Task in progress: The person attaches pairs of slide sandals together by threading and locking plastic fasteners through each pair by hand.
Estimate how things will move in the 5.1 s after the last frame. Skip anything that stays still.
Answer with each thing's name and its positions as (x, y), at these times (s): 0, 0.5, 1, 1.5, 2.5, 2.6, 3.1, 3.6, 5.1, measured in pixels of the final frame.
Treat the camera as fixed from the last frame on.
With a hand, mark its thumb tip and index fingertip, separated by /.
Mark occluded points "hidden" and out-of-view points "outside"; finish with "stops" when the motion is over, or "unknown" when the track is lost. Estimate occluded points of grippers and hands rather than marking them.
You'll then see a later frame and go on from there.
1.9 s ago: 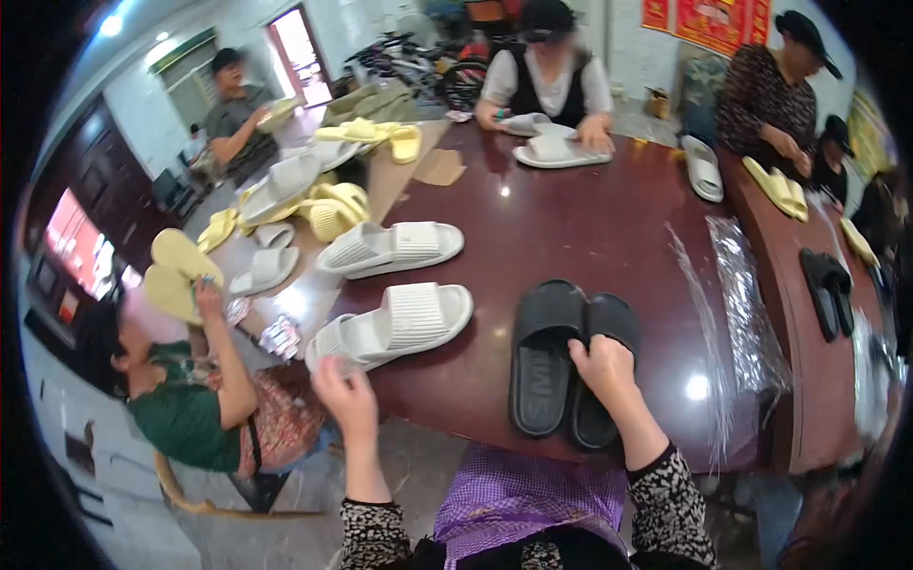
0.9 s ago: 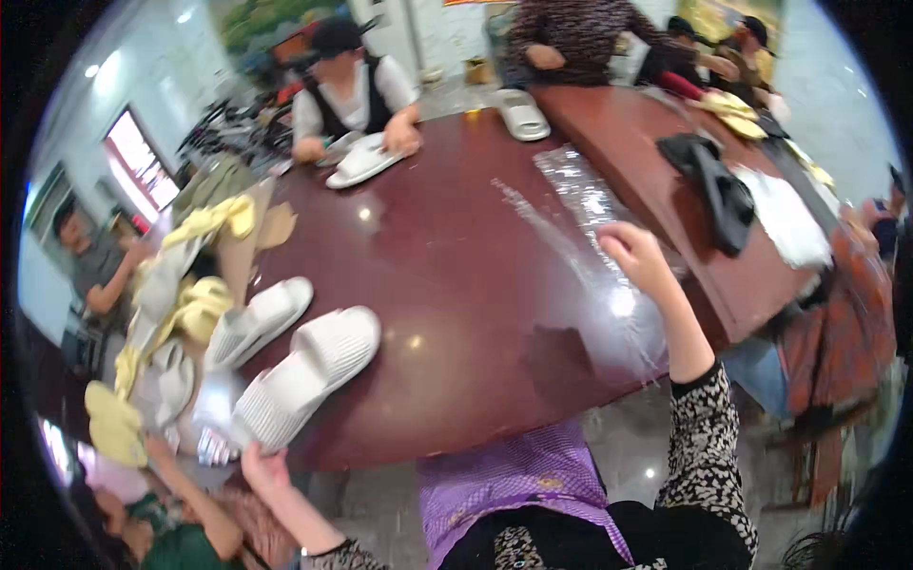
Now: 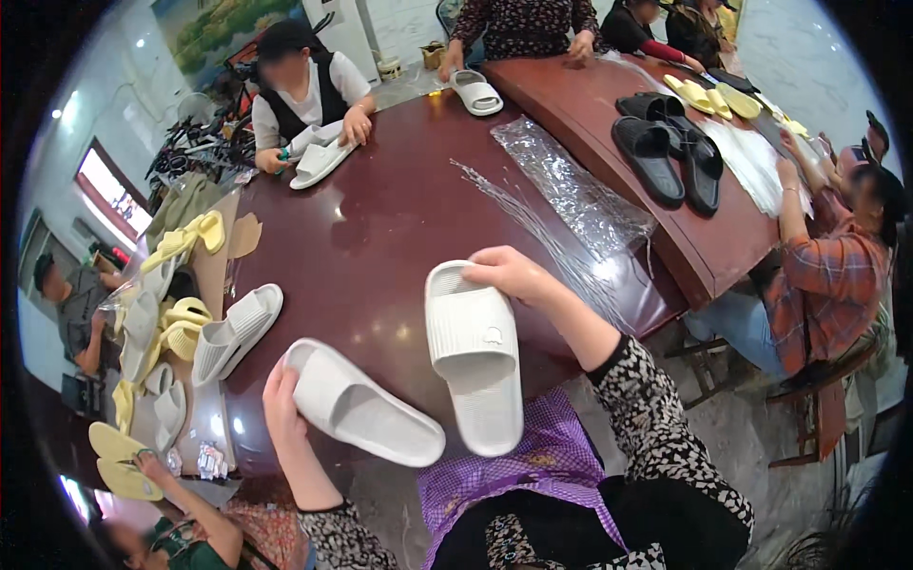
white slide sandal: (364, 403) (392, 352) stops
white slide sandal: (475, 356) (467, 334) stops
bundle of clear plastic fasteners: (549, 239) (535, 223) (528, 217) (531, 217) (532, 217) (529, 216) (541, 232) stops
thin plastic loop fastener: hidden hidden hidden hidden (344, 260) (339, 287) (428, 351) (478, 420) (441, 327)
left hand: (288, 366)/(289, 352) (342, 339)/(339, 326) (391, 328)/(388, 313) (499, 237)/(494, 222) (377, 266)/(374, 264) (378, 294)/(375, 291) (418, 370)/(415, 368) (459, 430)/(457, 426) (428, 341)/(425, 340)
right hand: (465, 272)/(464, 278) (529, 201)/(530, 198) (539, 211)/(541, 211) (536, 200)/(535, 198) (534, 228)/(535, 223) (532, 223)/(532, 220) (456, 349)/(447, 336) (499, 403)/(494, 392) (486, 250)/(497, 253)

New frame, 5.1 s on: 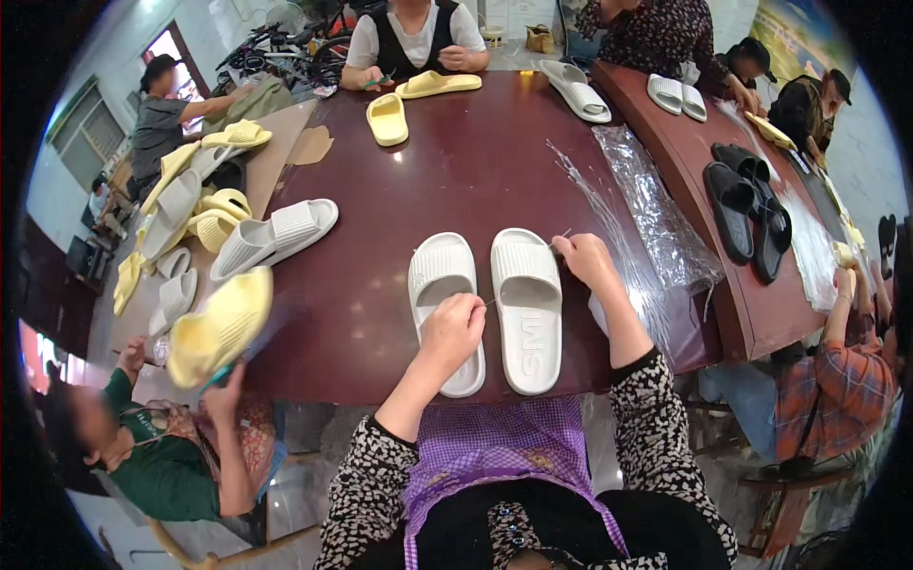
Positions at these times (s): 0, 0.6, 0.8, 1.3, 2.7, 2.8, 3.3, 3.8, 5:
thin plastic loop fastener: (494, 299) (488, 298) (484, 301) (424, 226) (454, 242) stops
left hand: (479, 309)/(476, 306) (477, 308)/(476, 303) (480, 304)/(477, 299) (474, 301)/(474, 290) (448, 247)/(450, 243) (446, 244)/(446, 240) (442, 243)/(441, 239) (443, 244)/(440, 241) (451, 251)/(451, 243)
right hand: (559, 240)/(567, 246) (489, 213)/(490, 212) (443, 233)/(445, 231) (433, 232)/(435, 232) (461, 248)/(460, 251) (463, 248)/(462, 250) (465, 248)/(465, 252) (467, 248)/(466, 252) (467, 238)/(469, 234)

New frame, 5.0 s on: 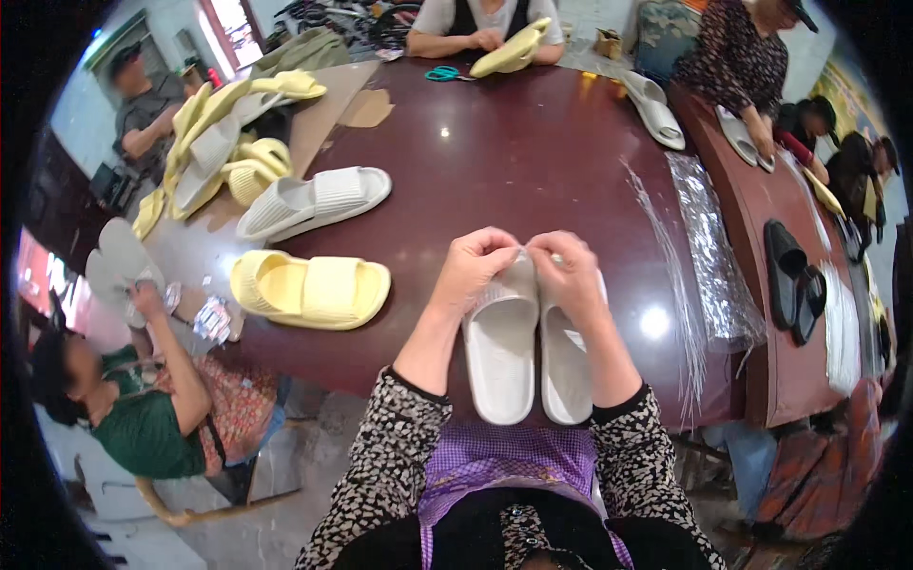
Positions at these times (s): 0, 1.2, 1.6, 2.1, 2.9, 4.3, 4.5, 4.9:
white slide sandal: (501, 339) (642, 284) (712, 249) (775, 212) stops
white slide sandal: (566, 349) (692, 231) (726, 199) (761, 161) stops
yellow slide sandal: (277, 284) (332, 271) (458, 260) (485, 266) (466, 313) (503, 306) stops
yellow slide sandal: (335, 292) (382, 299) (509, 309) (541, 310) (584, 348) (569, 311) stops
bundle of clear plastic fasteners: (676, 278) (676, 278) (676, 278) (676, 278) (676, 278) (665, 263) (666, 259) (668, 269)
thin plastic loop fastener: hidden hidden hidden hidden hidden hidden (649, 230) (620, 195)
left hand: (514, 258)/(515, 249) (354, 307)/(355, 294) (475, 310)/(473, 291) (465, 301)/(445, 275) (427, 295)/(432, 243) (653, 271)/(649, 267) (662, 240)/(659, 240) (609, 177)/(610, 177)
right hand: (536, 248)/(538, 245) (685, 262)/(688, 260) (759, 213)/(761, 203) (594, 337)/(586, 318) (643, 258)/(633, 233) (678, 251)/(679, 250) (667, 253)/(668, 251) (666, 271)/(666, 269)

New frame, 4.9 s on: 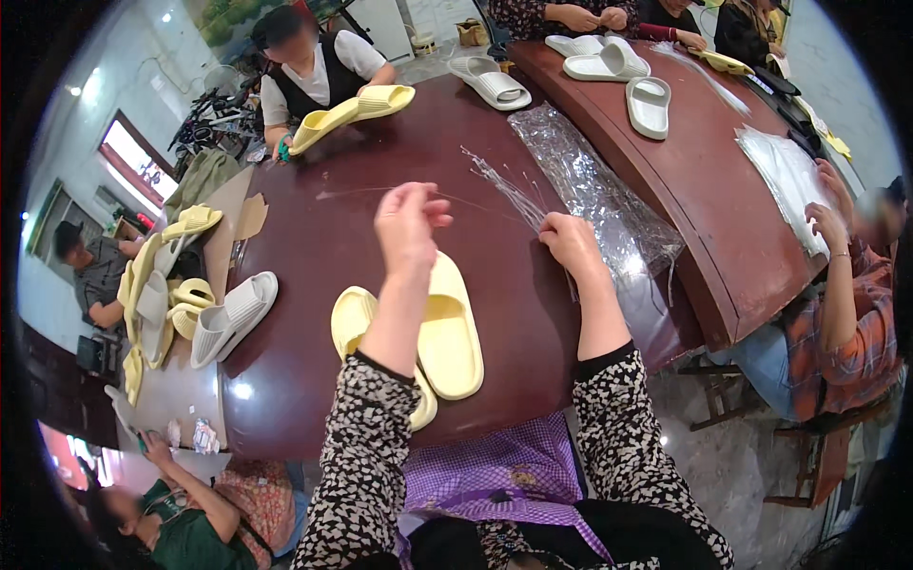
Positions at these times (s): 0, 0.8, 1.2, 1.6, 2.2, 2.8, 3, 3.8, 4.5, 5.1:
thin plastic loop fastener: (435, 195) (401, 332) (446, 401) (443, 414) (459, 449) (419, 353) (420, 344) (366, 247) (353, 281) (338, 283)
left hand: (414, 186)/(417, 185) (342, 349)/(350, 347) (387, 392)/(398, 390) unknown
right hand: (541, 232)/(542, 230) (447, 315)/(440, 299) (465, 362)/(460, 349) (462, 380)/(458, 368) (476, 428)/(488, 421) (447, 331)/(448, 330) (456, 296)/(449, 290) (383, 255)/(384, 249) (372, 277)/(373, 270) (355, 279)/(355, 274)

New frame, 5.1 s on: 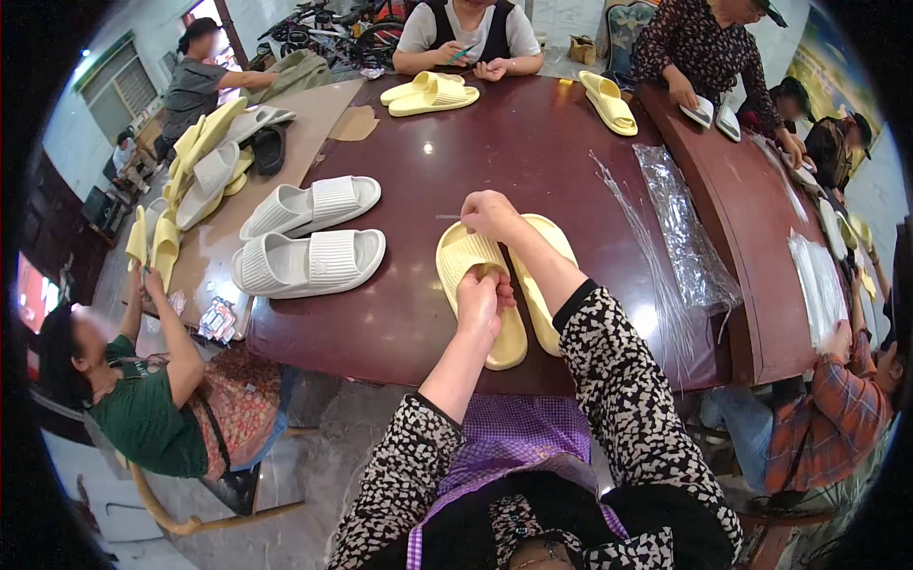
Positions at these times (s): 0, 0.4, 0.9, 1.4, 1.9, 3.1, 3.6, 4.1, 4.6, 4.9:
yellow slide sandal: (475, 278) (475, 278) (475, 278) (475, 278) (475, 278) (499, 303) (569, 251) (744, 238) stops
yellow slide sandal: (542, 289) (542, 289) (542, 289) (542, 289) (542, 289) (559, 284) (623, 221) (774, 254) stops
white slide sandal: (274, 265) (274, 265) (274, 265) (274, 265) (274, 265) (274, 265) (277, 257) (323, 245) (388, 255) (433, 292)
white slide sandal: (335, 259) (335, 259) (335, 259) (335, 259) (335, 259) (335, 259) (324, 252) (375, 236) (488, 268) (527, 312)
thin plastic loop fastener: (454, 217) (492, 193) (512, 208) (501, 221) (500, 226) hidden hidden hidden hidden hidden
left hand: (497, 272)/(498, 269) (482, 254)/(481, 244) (508, 226)/(509, 224) (485, 221)/(488, 220) (489, 224)/(490, 224) (377, 226)/(371, 213) (270, 263)/(246, 255) (311, 251)/(292, 242) (359, 263)/(333, 234) (390, 276)/(387, 232)
right hand: (467, 220)/(467, 217) (501, 205)/(498, 204) (515, 213)/(512, 212) (515, 227)/(511, 225) (513, 230)/(512, 228) (533, 289)/(551, 295) (606, 232)/(613, 240) (605, 227)/(603, 217) (540, 256)/(536, 251) (554, 220)/(552, 218)

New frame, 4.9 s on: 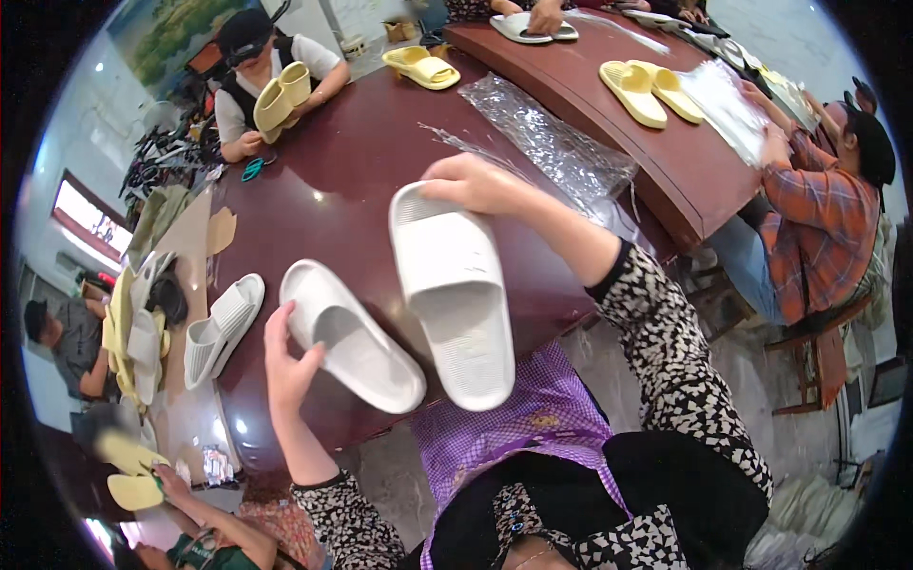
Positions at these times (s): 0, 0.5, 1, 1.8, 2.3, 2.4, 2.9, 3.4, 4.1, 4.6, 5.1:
white slide sandal: (354, 336) (376, 310) stops
white slide sandal: (454, 296) (429, 276) stops
bundle of clear plastic fasteners: (471, 147) (471, 147) (514, 174) (512, 172) (514, 176) (509, 176) (508, 171) (505, 179) (503, 178) (509, 170) (519, 186)
thin plastic loop fastener: hidden hidden hidden hidden hidden hidden hidden (457, 167) (320, 171) (293, 246) (394, 297)
left hand: (317, 344)/(289, 305) (375, 334)/(369, 314) (447, 345)/(445, 325) (469, 342)/(469, 321) (491, 324)/(493, 306) (489, 320)/(490, 302) (486, 259)/(484, 247) (461, 156)/(461, 158) (308, 161)/(311, 162) (265, 249)/(273, 245) (336, 310)/(345, 303)
right hand: (425, 190)/(425, 190) (516, 154)/(515, 152) (512, 170)/(512, 167) (506, 168)/(509, 169) (504, 171)/(508, 169) (500, 176)/(504, 173) (499, 160)/(502, 160) (494, 169)/(497, 166) (503, 185)/(506, 184) (508, 172)/(509, 167) (424, 260)/(417, 249)

